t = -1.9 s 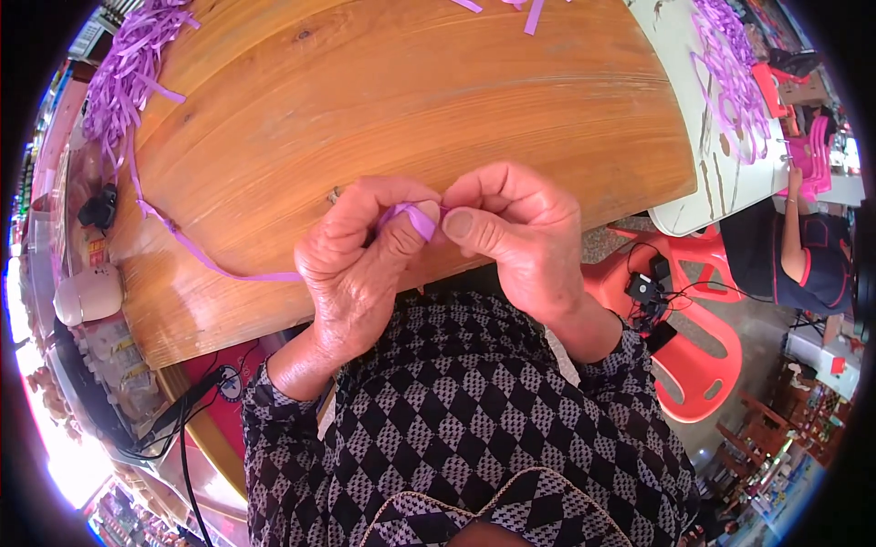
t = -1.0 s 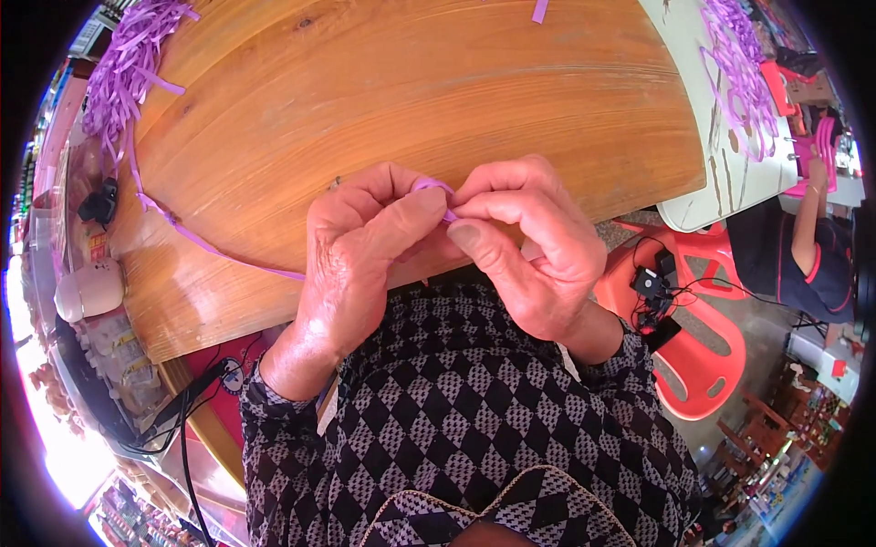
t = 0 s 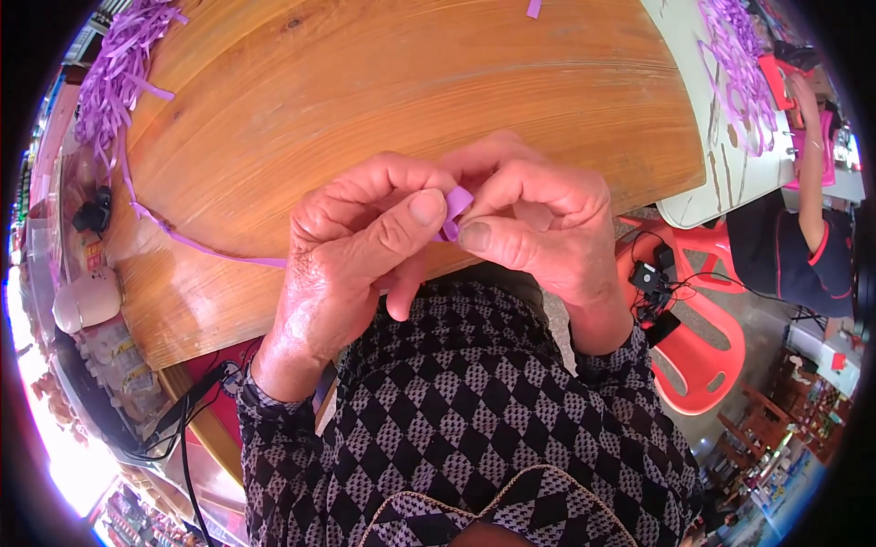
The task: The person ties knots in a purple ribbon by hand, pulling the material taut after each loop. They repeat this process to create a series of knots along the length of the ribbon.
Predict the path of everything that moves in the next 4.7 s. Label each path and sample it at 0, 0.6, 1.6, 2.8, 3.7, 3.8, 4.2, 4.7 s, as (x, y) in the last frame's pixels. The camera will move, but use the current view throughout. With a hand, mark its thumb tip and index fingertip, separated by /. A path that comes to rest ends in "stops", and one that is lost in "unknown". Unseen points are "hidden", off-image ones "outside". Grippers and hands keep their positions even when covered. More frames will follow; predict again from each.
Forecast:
purple ribbon: (456, 208) (383, 235) (291, 261) (299, 265) (299, 278) (294, 282) (276, 293) (276, 294)
left hand: (426, 187)/(449, 192) (301, 180)/(309, 165) (463, 206)/(463, 209) (451, 220)/(457, 211) (455, 216)/(461, 216) (450, 217)/(451, 215) (427, 235)/(426, 230) (428, 239)/(424, 235)
right hand: (471, 232)/(471, 224) (487, 242)/(489, 243) (519, 200)/(514, 192) (492, 223)/(493, 213) (479, 232)/(493, 194) (488, 231)/(502, 196) (500, 235)/(505, 213) (496, 252)/(496, 235)

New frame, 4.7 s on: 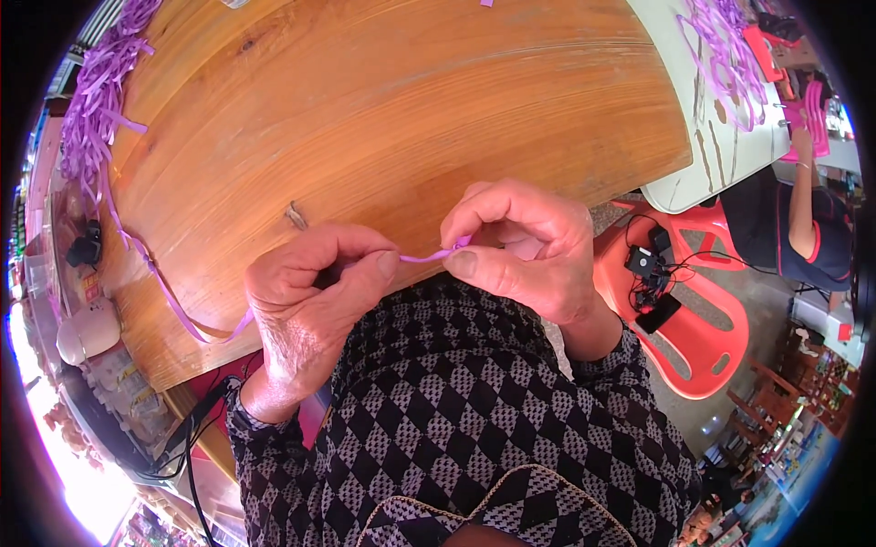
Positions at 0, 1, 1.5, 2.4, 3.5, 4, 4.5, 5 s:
purple ribbon: (244, 323) (270, 275) (270, 274) (268, 289) (271, 308) (252, 324) (263, 313) (262, 306)
left hand: (386, 255)/(384, 250) (432, 253)/(424, 248) (435, 257)/(425, 246) (433, 238)/(435, 230) (431, 218)/(428, 236) (415, 232)/(399, 244) (424, 241)/(417, 249) (424, 278)/(411, 277)
right hand: (457, 262)/(456, 244) (446, 272)/(444, 225) (466, 250)/(462, 226) (467, 239)/(470, 238) (441, 254)/(451, 214) (477, 253)/(489, 242) (442, 272)/(459, 247) (472, 312)/(490, 295)

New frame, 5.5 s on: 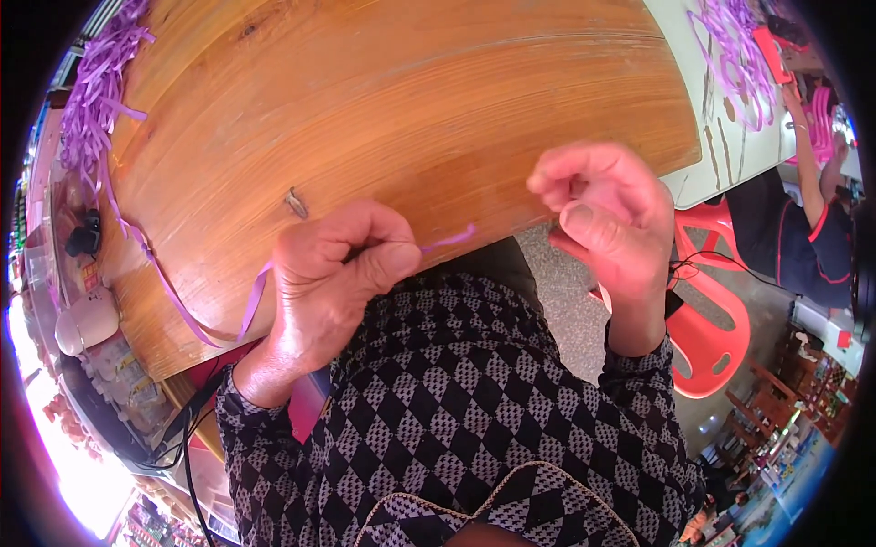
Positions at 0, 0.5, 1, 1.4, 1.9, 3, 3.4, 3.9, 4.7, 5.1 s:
purple ribbon: (257, 293) (370, 235) (430, 218) (496, 147) (561, 88) (454, 232) (434, 105) (394, 129) (365, 134) (355, 131)
left hand: (418, 247)/(409, 253) (354, 267)/(350, 242) (408, 239)/(405, 235) (320, 236)/(326, 222) (367, 241)/(380, 174) (376, 262)/(379, 263) (150, 234)/(157, 235) (124, 257)/(136, 271) (125, 247)/(124, 218) (190, 200)/(194, 178)
right hand: (550, 232)/(548, 180) (626, 144)/(632, 126) (467, 199)/(440, 171) (587, 116)/(584, 103) (422, 234)/(403, 196) (505, 211)/(501, 203) (684, 111)/(685, 102) (729, 117)/(724, 108) (731, 137)/(720, 113) (588, 144)/(577, 97)

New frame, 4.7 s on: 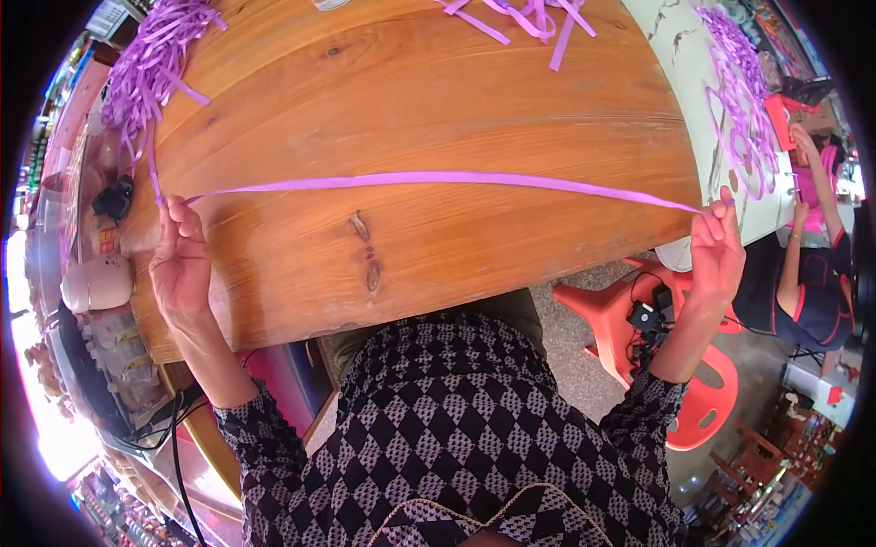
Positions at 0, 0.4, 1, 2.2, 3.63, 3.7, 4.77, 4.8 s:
purple ribbon: (438, 176) (442, 175) (468, 173) (466, 174) (477, 187) (479, 186) (484, 195) (483, 195)
left hand: (162, 221)/(166, 192) (269, 195)/(277, 176) (438, 241)/(428, 235) (462, 266)/(458, 252) (469, 297)/(469, 283) (472, 300)/(473, 285) stops
right hand: (730, 208)/(722, 186) (612, 213)/(609, 174) (493, 239)/(493, 229) (492, 262)/(498, 251) (480, 310)/(502, 295) (481, 314)/(501, 295) (488, 305)/(505, 299) (488, 303)/(503, 300)

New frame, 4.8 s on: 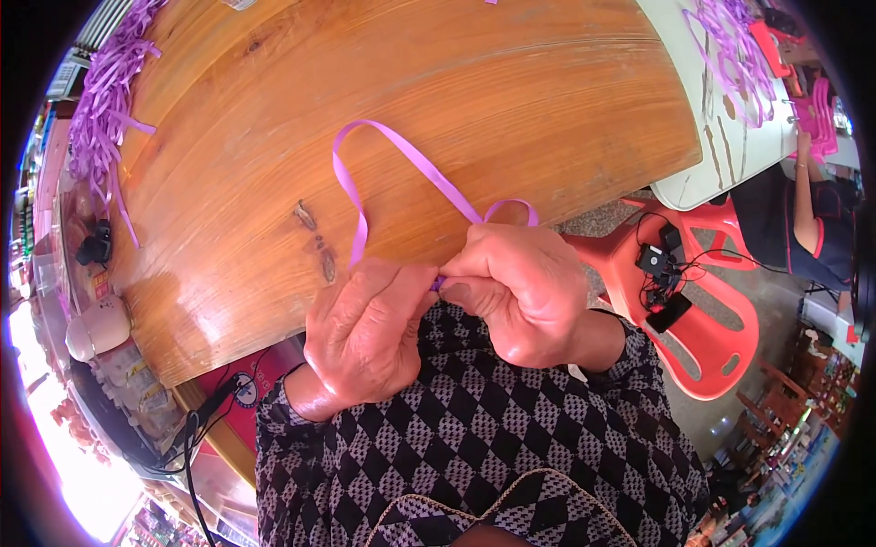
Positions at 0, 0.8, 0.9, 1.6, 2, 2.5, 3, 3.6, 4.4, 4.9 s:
left hand: (431, 285)/(422, 269) (422, 266)/(411, 246) (419, 263)/(406, 251) (438, 282)/(427, 269) (438, 285)/(424, 271) (446, 280)/(444, 261) (418, 253)/(430, 242) (427, 296)/(430, 265) (417, 251)/(427, 241) (425, 274)/(420, 267)
right hand: (443, 282)/(460, 276) (438, 270)/(452, 253) (436, 271)/(452, 259) (442, 290)/(463, 272) (448, 290)/(466, 274) (460, 273)/(471, 256) (456, 269)/(471, 252) (449, 296)/(465, 268) (446, 269)/(458, 243) (441, 282)/(448, 257)

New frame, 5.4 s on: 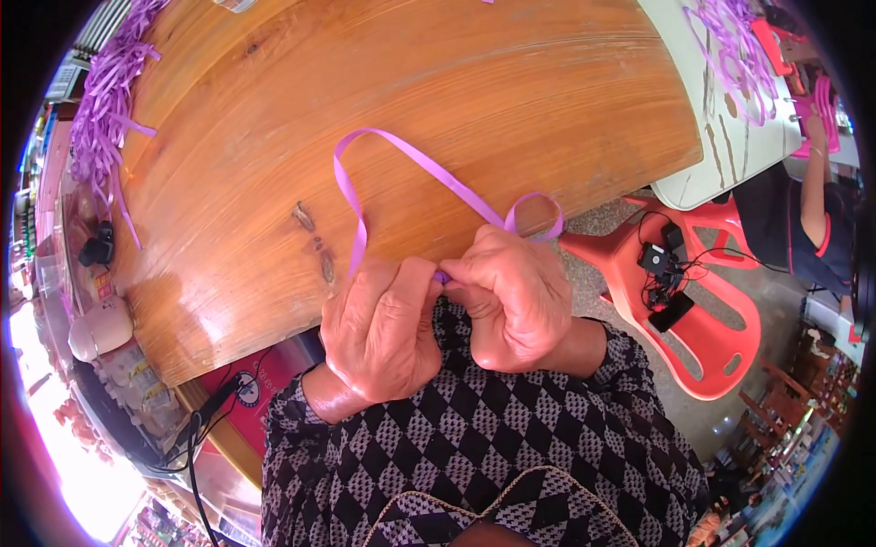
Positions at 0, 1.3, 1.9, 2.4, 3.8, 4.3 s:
purple ribbon: (431, 167) (433, 166) (440, 169) (435, 170) (454, 173) (444, 162)
left hand: (430, 274)/(429, 261) (445, 267)/(440, 275) (430, 268)/(440, 289) (444, 264)/(439, 270) (426, 255)/(450, 272) (448, 268)/(444, 253)
right hand: (450, 273)/(453, 268) (458, 272)/(461, 258) (460, 279)/(466, 270) (454, 268)/(464, 265) (471, 265)/(462, 244) (466, 241)/(467, 237)

